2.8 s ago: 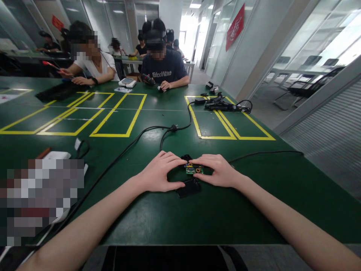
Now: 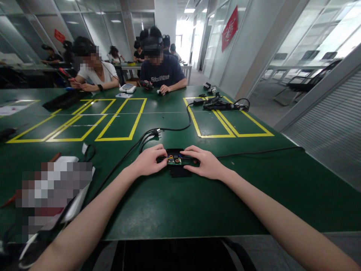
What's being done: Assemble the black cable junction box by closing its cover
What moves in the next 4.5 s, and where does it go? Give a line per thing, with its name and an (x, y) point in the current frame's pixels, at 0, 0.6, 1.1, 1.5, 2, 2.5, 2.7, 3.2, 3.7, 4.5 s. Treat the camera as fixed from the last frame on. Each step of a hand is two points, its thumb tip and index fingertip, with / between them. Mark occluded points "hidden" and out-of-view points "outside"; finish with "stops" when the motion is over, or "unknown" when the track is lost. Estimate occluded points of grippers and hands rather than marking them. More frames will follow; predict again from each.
green circuit board with black cable: (175, 160) (175, 161) (177, 168) stops
black junction box cover: (174, 152) (174, 152) (174, 152) (174, 152) (174, 152) (174, 152) (174, 152) (176, 153) (177, 156) (177, 161)
left hand: (167, 160)/(166, 162) (166, 161)/(165, 163) (168, 171)/(167, 169) (168, 171)/(167, 170) (169, 170)/(167, 169) (169, 167)/(162, 170) (169, 166)/(166, 168) (168, 166)/(167, 150) (169, 167)/(170, 155) (171, 156)/(169, 159)
right hand: (185, 167)/(178, 154) (181, 162)/(185, 159) (189, 163)/(202, 168) (189, 165)/(185, 164) (188, 173)/(188, 169) (185, 170)/(189, 170) (185, 154)/(183, 151) (185, 158)/(184, 151) (185, 160)/(186, 154) (185, 165)/(185, 161)

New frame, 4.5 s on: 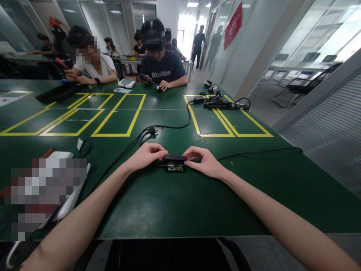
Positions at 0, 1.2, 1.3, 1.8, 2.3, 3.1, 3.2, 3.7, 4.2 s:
black junction box base shell: (175, 170) (175, 170) (175, 170) (175, 170) (175, 170) (178, 167) (178, 167) (180, 165) (181, 161)
black junction box cover: (175, 159) (176, 158) (177, 160) (175, 164) (175, 165) (178, 163) (179, 162) (181, 160) (182, 157)
left hand: (169, 154)/(167, 157) (171, 154)/(169, 158) (172, 156)/(170, 159) (171, 163)/(170, 163) (170, 180)/(170, 164) (178, 170)/(174, 166) (179, 170)/(176, 164) (183, 170)/(176, 162) (177, 166)/(174, 159)
right hand: (183, 164)/(183, 159) (185, 157)/(185, 160) (185, 155)/(185, 160) (182, 162)/(188, 170) (184, 174)/(181, 167) (180, 169)/(177, 163) (181, 169)/(177, 162) (183, 167)/(181, 161) (183, 167)/(181, 159)

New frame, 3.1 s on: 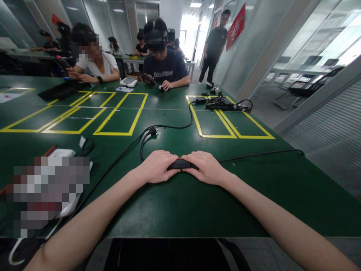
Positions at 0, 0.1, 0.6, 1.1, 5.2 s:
black junction box base shell: (180, 167) (180, 167) (182, 165) (184, 161) (252, 137)
black junction box cover: (180, 163) (180, 163) (182, 160) (184, 157) (257, 134)
left hand: (179, 170)/(176, 166) (181, 170)/(177, 164) (184, 170)/(177, 162) (179, 166)/(176, 159) (184, 175)/(183, 169)
right hand: (182, 169)/(179, 163) (182, 169)/(179, 162) (185, 167)/(182, 161) (185, 167)/(183, 160) (255, 138)/(260, 140)

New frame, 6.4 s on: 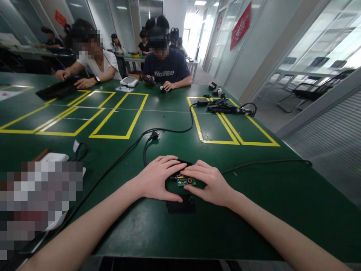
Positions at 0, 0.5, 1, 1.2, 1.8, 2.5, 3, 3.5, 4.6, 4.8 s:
green circuit board with black cable: (186, 181) (184, 179) (181, 175) (181, 174) (180, 169) (182, 185) (181, 174) (181, 175) (180, 171) (180, 171)
black junction box base shell: (181, 205) (181, 204) (181, 190) (181, 187) (182, 186) (182, 186) (182, 178) (181, 178) (181, 175) (181, 175)
left hand: (182, 204)/(188, 166) (173, 178)/(177, 170) (172, 175)/(177, 168) (172, 173)/(176, 167) (171, 168)/(171, 168) (170, 184)/(171, 184) (170, 171)/(171, 174) (169, 174)/(167, 179) (167, 175)/(172, 161) (168, 175)/(173, 161)
right hand: (185, 186)/(179, 176) (184, 199)/(176, 167) (186, 181)/(176, 164) (186, 179)/(176, 164) (199, 170)/(200, 171) (195, 184)/(196, 186) (194, 170)/(194, 176) (192, 169)/(195, 176) (187, 162)/(188, 159) (187, 163)/(185, 158)

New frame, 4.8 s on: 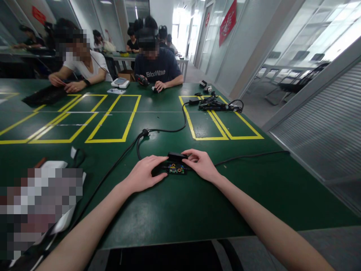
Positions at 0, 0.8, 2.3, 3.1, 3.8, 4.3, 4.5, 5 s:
black junction box base shell: (177, 172) (177, 172) (175, 176) (176, 175) (177, 177) (178, 176) (177, 175) (176, 180)
black junction box cover: (178, 157) (177, 164) (175, 171) (176, 170) (177, 172) (178, 171) (177, 170) (175, 175)
left hand: (166, 173)/(170, 160) (166, 174)/(169, 163) (164, 179)/(169, 170) (173, 177)/(172, 171) (176, 179)/(175, 169) (176, 178)/(175, 170) (176, 180)/(174, 170) (168, 181)/(168, 178)
right hand: (182, 161)/(180, 156) (182, 167)/(181, 163) (182, 179)/(175, 170) (179, 179)/(174, 169) (178, 179)/(175, 170) (178, 179)/(177, 171) (179, 177)/(175, 170) (179, 179)/(172, 172)

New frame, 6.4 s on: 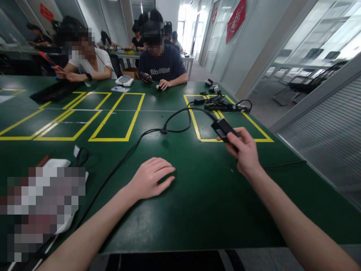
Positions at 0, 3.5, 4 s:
black junction box base shell: (224, 132) hidden (244, 140)
black junction box cover: (225, 129) hidden (251, 135)

